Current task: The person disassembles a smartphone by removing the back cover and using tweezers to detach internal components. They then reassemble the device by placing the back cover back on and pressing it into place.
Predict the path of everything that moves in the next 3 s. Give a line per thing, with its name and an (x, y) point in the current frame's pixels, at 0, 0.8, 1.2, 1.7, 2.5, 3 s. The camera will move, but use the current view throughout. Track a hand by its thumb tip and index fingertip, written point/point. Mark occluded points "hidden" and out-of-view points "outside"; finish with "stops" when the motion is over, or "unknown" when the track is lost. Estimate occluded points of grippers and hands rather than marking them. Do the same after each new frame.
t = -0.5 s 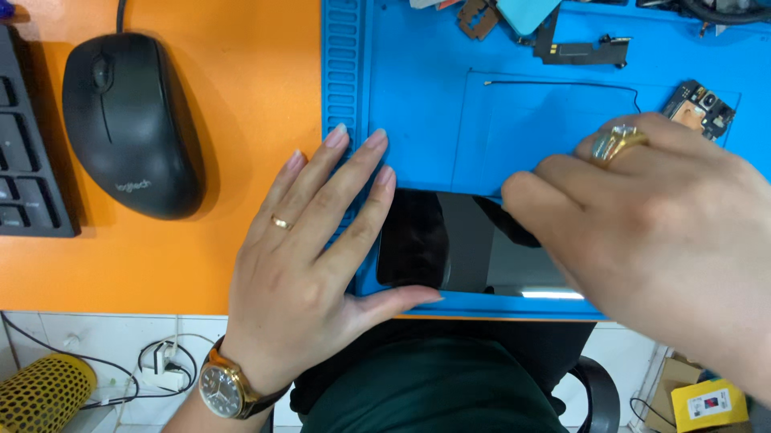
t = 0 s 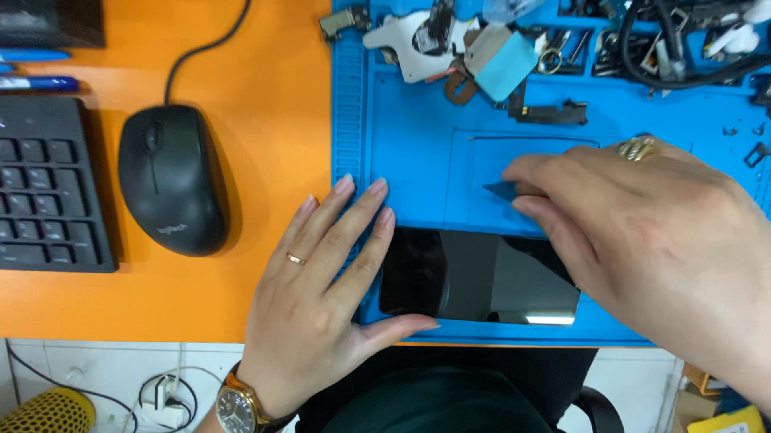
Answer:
blue plastic pry pick: (504, 190) (522, 234) (520, 233) (515, 238) (522, 242) (492, 241)
right hand: (521, 214)/(510, 174) (545, 250)/(538, 224) (541, 260)/(534, 224) (549, 263)/(534, 238) (551, 245)/(552, 235) (516, 227)/(537, 240)

